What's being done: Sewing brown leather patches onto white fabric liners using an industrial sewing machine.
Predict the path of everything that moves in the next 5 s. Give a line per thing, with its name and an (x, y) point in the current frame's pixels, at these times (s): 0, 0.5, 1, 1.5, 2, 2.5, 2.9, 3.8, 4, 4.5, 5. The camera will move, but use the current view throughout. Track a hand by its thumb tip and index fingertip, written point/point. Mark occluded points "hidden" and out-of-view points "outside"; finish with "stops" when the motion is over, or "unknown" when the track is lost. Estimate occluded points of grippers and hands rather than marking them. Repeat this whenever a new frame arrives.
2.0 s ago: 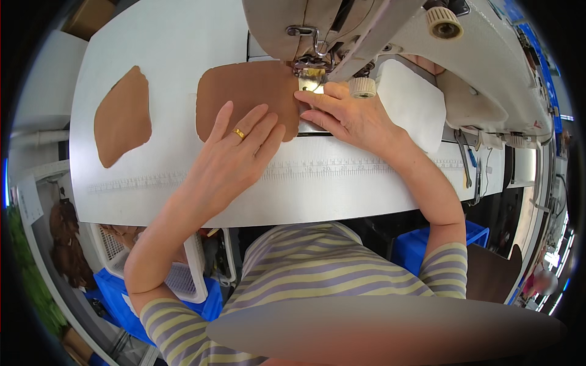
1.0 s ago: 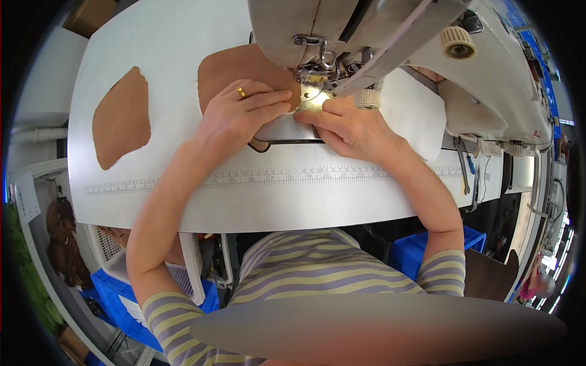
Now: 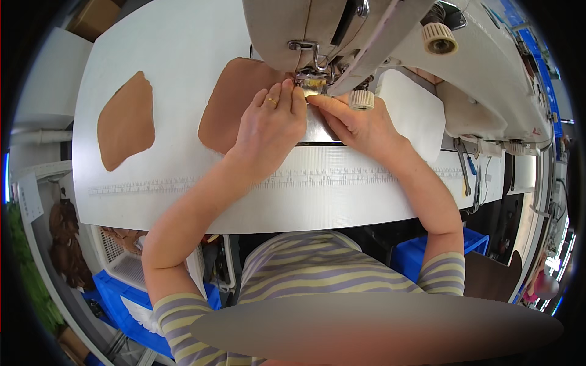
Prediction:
brown leather patch with stitched white liner: (247, 107) (257, 123) (260, 118) (258, 96) (248, 70) (241, 88) (241, 97) (250, 105) (251, 96) (243, 86) (243, 96)
left hand: (285, 114)/(292, 89) (250, 167)/(263, 150) (268, 168)/(282, 152) (264, 145)/(283, 125) (268, 103)/(286, 87) (279, 112)/(288, 89) (280, 113)/(286, 89) (265, 142)/(288, 121) (267, 134)/(288, 114) (276, 108)/(291, 87) (286, 107)/(295, 86)
right hand: (323, 112)/(311, 99) (325, 111)/(314, 101) (322, 117)/(307, 105) (321, 132)/(307, 122) (321, 107)/(306, 92) (324, 106)/(310, 92) (327, 109)/(316, 97) (321, 128)/(301, 117) (322, 125)/(302, 114) (327, 109)/(315, 98) (327, 108)/(313, 95)

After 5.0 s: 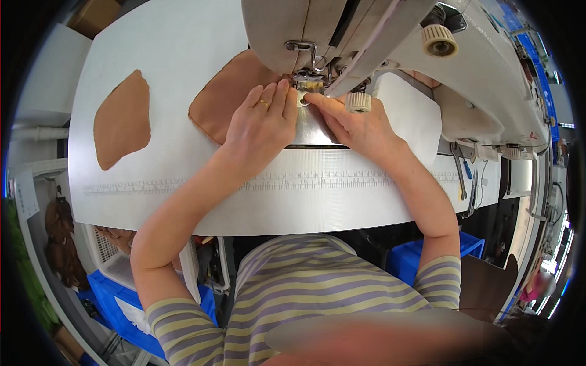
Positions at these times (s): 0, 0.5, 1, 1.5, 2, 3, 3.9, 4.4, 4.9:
brown leather patch with stitched white liner: (238, 98) (248, 106) (248, 116) (250, 118) (254, 107) (251, 72) (237, 91) (238, 88) (226, 111)
left hand: (281, 109)/(291, 88) (238, 142)/(252, 118) (249, 164)/(267, 146) (256, 168)/(274, 148) (262, 158)/(279, 139) (264, 109)/(283, 90) (278, 115)/(287, 89) (280, 111)/(287, 87) (232, 155)/(240, 127)
right hand: (322, 110)/(308, 98) (323, 109)/(311, 98) (315, 117)/(300, 102) (316, 118)/(300, 103) (316, 126)/(300, 113) (316, 111)/(298, 95) (323, 111)/(308, 98) (328, 111)/(314, 98) (323, 107)/(312, 95)

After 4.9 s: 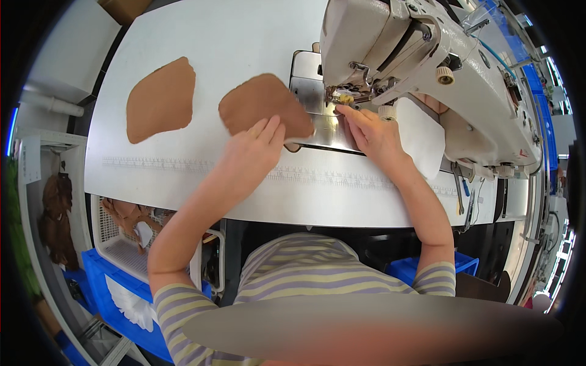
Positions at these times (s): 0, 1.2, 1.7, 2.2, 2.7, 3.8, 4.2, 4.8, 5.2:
brown leather patch with stitched white liner: (266, 110) (269, 179) (274, 182) (284, 178) (286, 173) (289, 178) (281, 166) (278, 154) (261, 172)
left hand: (264, 150)/(275, 126) (280, 227)/(285, 218) (279, 229)/(283, 225) (226, 169)/(235, 153) (233, 154)/(243, 147) (234, 154)/(243, 149) (235, 200)/(238, 183) (234, 176)/(237, 166) (204, 199)/(198, 193)
right hand: (348, 120)/(340, 108) (314, 230)/(306, 194) (316, 173)/(327, 128) (326, 163)/(323, 170) (356, 132)/(323, 152) (336, 145)/(329, 140) (342, 203)/(340, 188) (322, 208)/(318, 176) (321, 200)/(310, 180)

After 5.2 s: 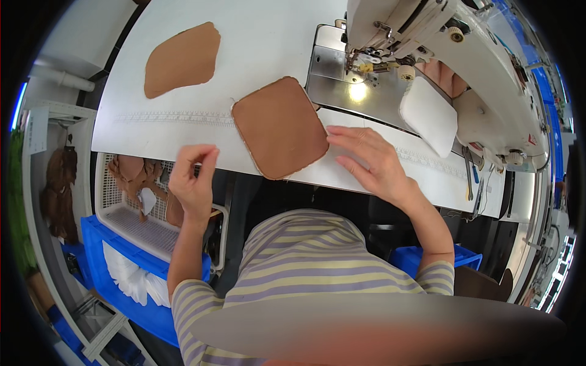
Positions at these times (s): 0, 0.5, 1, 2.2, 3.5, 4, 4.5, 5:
brown leather patch with stitched white liner: (280, 127) (277, 152) (266, 145) (267, 136) (272, 149) (274, 149) (157, 158) (190, 201)
left hand: (217, 153)/(213, 147) (271, 184)/(279, 178) (222, 163)/(215, 141) (233, 151)/(235, 148) (247, 167)/(238, 118) (214, 153)/(200, 108) (143, 183)/(142, 170) (184, 215)/(182, 214)
right hand: (338, 160)/(329, 138) (305, 161)/(306, 141) (327, 143)/(322, 133) (317, 157)/(315, 154) (307, 167)/(312, 112) (313, 166)/(327, 104) (338, 139)/(335, 110) unknown

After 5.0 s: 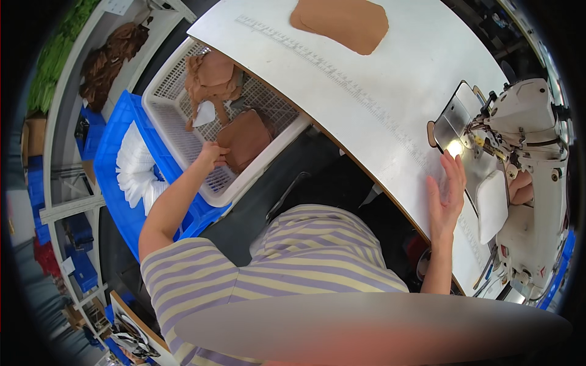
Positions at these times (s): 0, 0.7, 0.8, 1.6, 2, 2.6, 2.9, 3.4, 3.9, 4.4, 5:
brown leather patch: (341, 22) (348, 18) (340, 16) (345, 19) (393, 135) (413, 139) (413, 139) (366, 79) (377, 198) (412, 154) (411, 154)
white fabric liner: (492, 205) (492, 205) (492, 205) (492, 205) (492, 205) (491, 210) (498, 280) (433, 178) (437, 155) (437, 155) hidden
left hand: (228, 149)/(226, 147) (354, 27)/(360, 18) (349, 20)/(352, 15) (334, 27)/(346, 17) (372, 163)/(406, 132) (463, 213)/(482, 205) (460, 195)/(477, 184) (333, 73)/(337, 57) (351, 184)/(382, 164) (395, 127)/(416, 100) (396, 126)/(404, 121)

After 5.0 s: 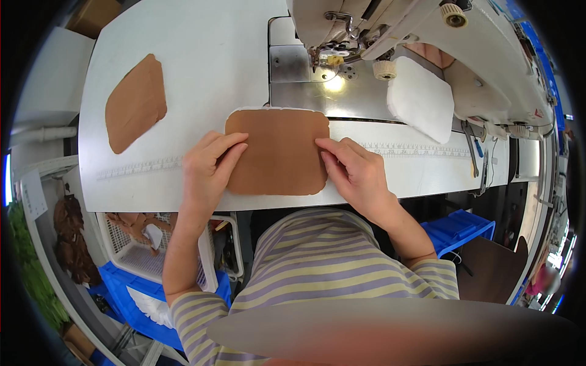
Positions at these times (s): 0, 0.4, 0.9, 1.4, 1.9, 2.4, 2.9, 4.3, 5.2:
left hand: (240, 146)/(243, 133) (237, 145)/(239, 133) (237, 145)/(238, 134) (239, 143)/(239, 133) (238, 144)/(238, 132) (234, 141)/(236, 130) (234, 145)/(240, 130) (227, 140)/(230, 125) (234, 153)/(237, 133)

